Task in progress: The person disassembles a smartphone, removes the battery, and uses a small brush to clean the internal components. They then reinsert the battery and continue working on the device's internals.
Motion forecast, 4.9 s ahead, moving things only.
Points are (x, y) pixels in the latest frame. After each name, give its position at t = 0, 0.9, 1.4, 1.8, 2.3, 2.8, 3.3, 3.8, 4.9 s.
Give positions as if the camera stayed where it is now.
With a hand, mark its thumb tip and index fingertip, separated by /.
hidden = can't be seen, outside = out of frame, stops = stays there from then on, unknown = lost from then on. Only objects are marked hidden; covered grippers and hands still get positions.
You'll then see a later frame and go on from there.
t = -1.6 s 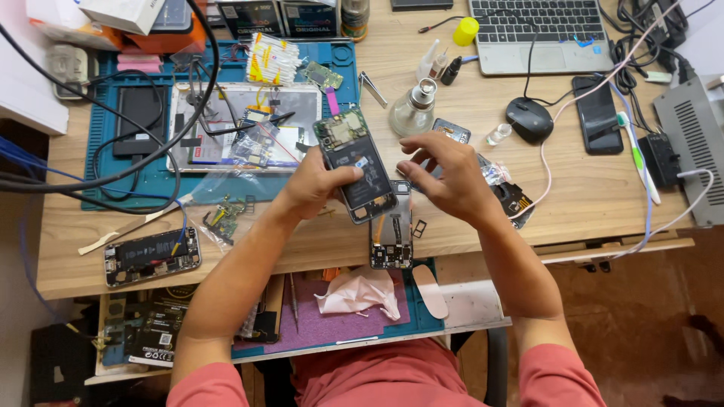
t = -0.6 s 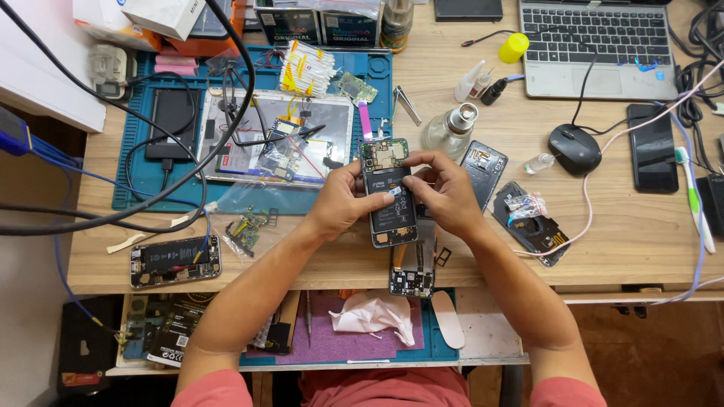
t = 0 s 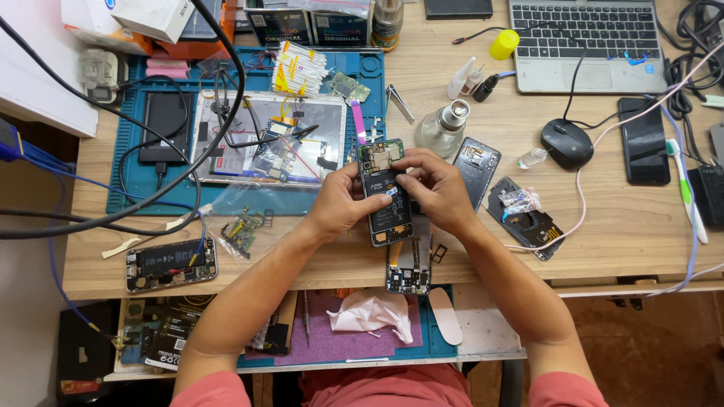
opened smartphone with green circuit board: (385, 192) (387, 192) (381, 179) (366, 170) (366, 175) (366, 179) (346, 165) (357, 173) (359, 189)
black phone battery: (386, 200) (390, 202) (383, 186) (369, 178) (366, 183) (364, 186) (348, 172) (359, 181) (359, 196)
left hand: (390, 195)/(384, 174) (395, 197)/(388, 175) (380, 177)/(375, 164) (326, 154)/(364, 138) (333, 153)/(378, 148) (333, 151)/(380, 150) (310, 142)/(363, 134) (322, 151)/(382, 144) (353, 150)/(373, 160)
right hand: (402, 175)/(398, 164) (401, 176)/(403, 169) (407, 174)/(409, 148) (387, 189)/(390, 156) (369, 164)/(367, 150) (373, 161)/(371, 156) (356, 194)/(362, 199) (361, 192)/(368, 197) (367, 164)/(361, 161)

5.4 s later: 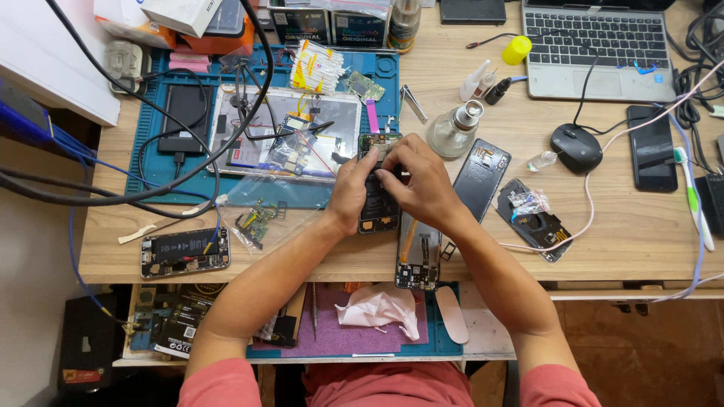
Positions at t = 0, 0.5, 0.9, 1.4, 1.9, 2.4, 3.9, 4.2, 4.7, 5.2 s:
opened smartphone with green circuit board: (379, 184) (379, 183) (380, 188) (371, 178) (375, 183) (374, 184) (384, 199) (384, 201) (391, 198) (394, 196)
black phone battery: (378, 192) (377, 191) (382, 194) (466, 185) (491, 191) stops
left hand: (376, 147)/(392, 161) (357, 140)/(398, 159) (369, 148)/(396, 164) (365, 141)/(396, 150) (351, 141)/(395, 151) (341, 140)/(393, 153) (356, 150)/(402, 162) (357, 151)/(403, 168) (358, 151)/(389, 170) (374, 164)/(389, 165)
right hand: (379, 170)/(387, 167) (374, 178)/(385, 169) (392, 180)/(382, 144) (479, 176)/(485, 142) (500, 171)/(501, 148) (495, 173)/(491, 150) (387, 181)/(390, 155) (388, 180)/(392, 157) (394, 172)/(399, 147) (400, 169)/(404, 142)

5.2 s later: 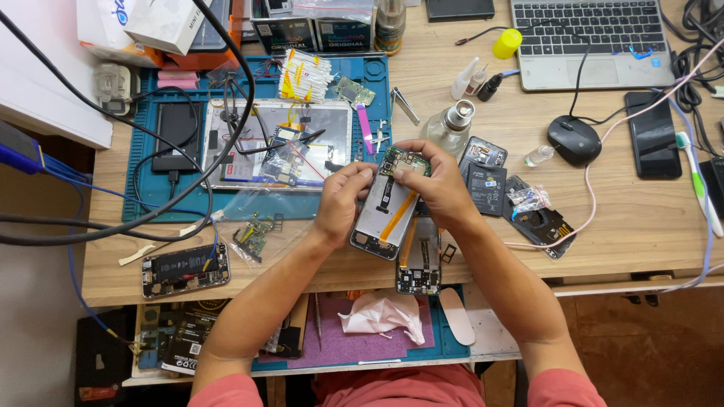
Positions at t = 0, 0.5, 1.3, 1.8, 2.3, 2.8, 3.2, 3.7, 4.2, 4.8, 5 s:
opened smartphone with green circuit board: (390, 202) (390, 202) (392, 199) (391, 199) (391, 187) (394, 189) (395, 198) (396, 197) (391, 191) (387, 197) (387, 197)
left hand: (368, 171)/(383, 171) (372, 172)/(381, 175) (371, 167)/(375, 177) (369, 163)/(374, 173) (366, 170)/(368, 174) (370, 179)/(379, 165) (375, 190)/(382, 174) (376, 188)/(381, 175) (370, 177)/(375, 172) (370, 183)/(376, 176) (372, 183)/(376, 176)
right hand: (394, 175)/(397, 147) (395, 175)/(397, 147) (397, 175)/(401, 145) (398, 174)/(401, 144) (410, 163)/(417, 138) (409, 165)/(416, 139) (408, 171)/(413, 143) (408, 169)/(414, 142) (407, 167)/(414, 143) (399, 173)/(407, 144) (398, 173)/(407, 144)

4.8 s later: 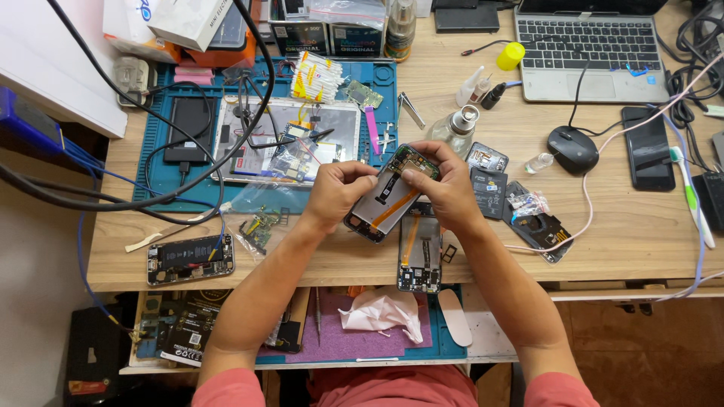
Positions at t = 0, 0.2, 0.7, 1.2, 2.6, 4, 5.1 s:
opened smartphone with green circuit board: (393, 193) (393, 193) (391, 192) (400, 211) (377, 158) (375, 145) (344, 178)
left hand: (377, 179)/(382, 173) (378, 179)/(382, 173) (372, 165)/(383, 170) (379, 165)/(392, 166) (355, 147)/(359, 150) (349, 142)/(349, 144) (308, 154)/(300, 140)
right hand: (405, 170)/(413, 143) (404, 171)/(413, 143) (410, 167)/(416, 144) (400, 180)/(407, 146) (386, 186)/(397, 158) (577, 184)/(566, 190) (419, 344)/(429, 350)

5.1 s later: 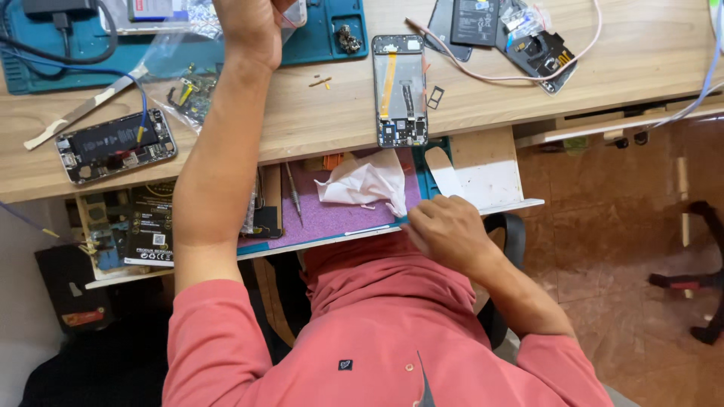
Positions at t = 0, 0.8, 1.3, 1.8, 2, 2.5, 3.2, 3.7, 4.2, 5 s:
opened smartphone with green circuit board: (292, 11) (300, 17) outside outside outside outside outside outside outside outside
curved metal tweezers: hidden (391, 181) (366, 187) (406, 60) outside outside outside outside stops
white desk drawer with purple mat: (303, 206) (308, 228) stops
right hand: (409, 212)/(420, 216) (413, 238)/(430, 245) (378, 190)/(380, 197) (413, 144)/(405, 131) outside outside outside outside stops

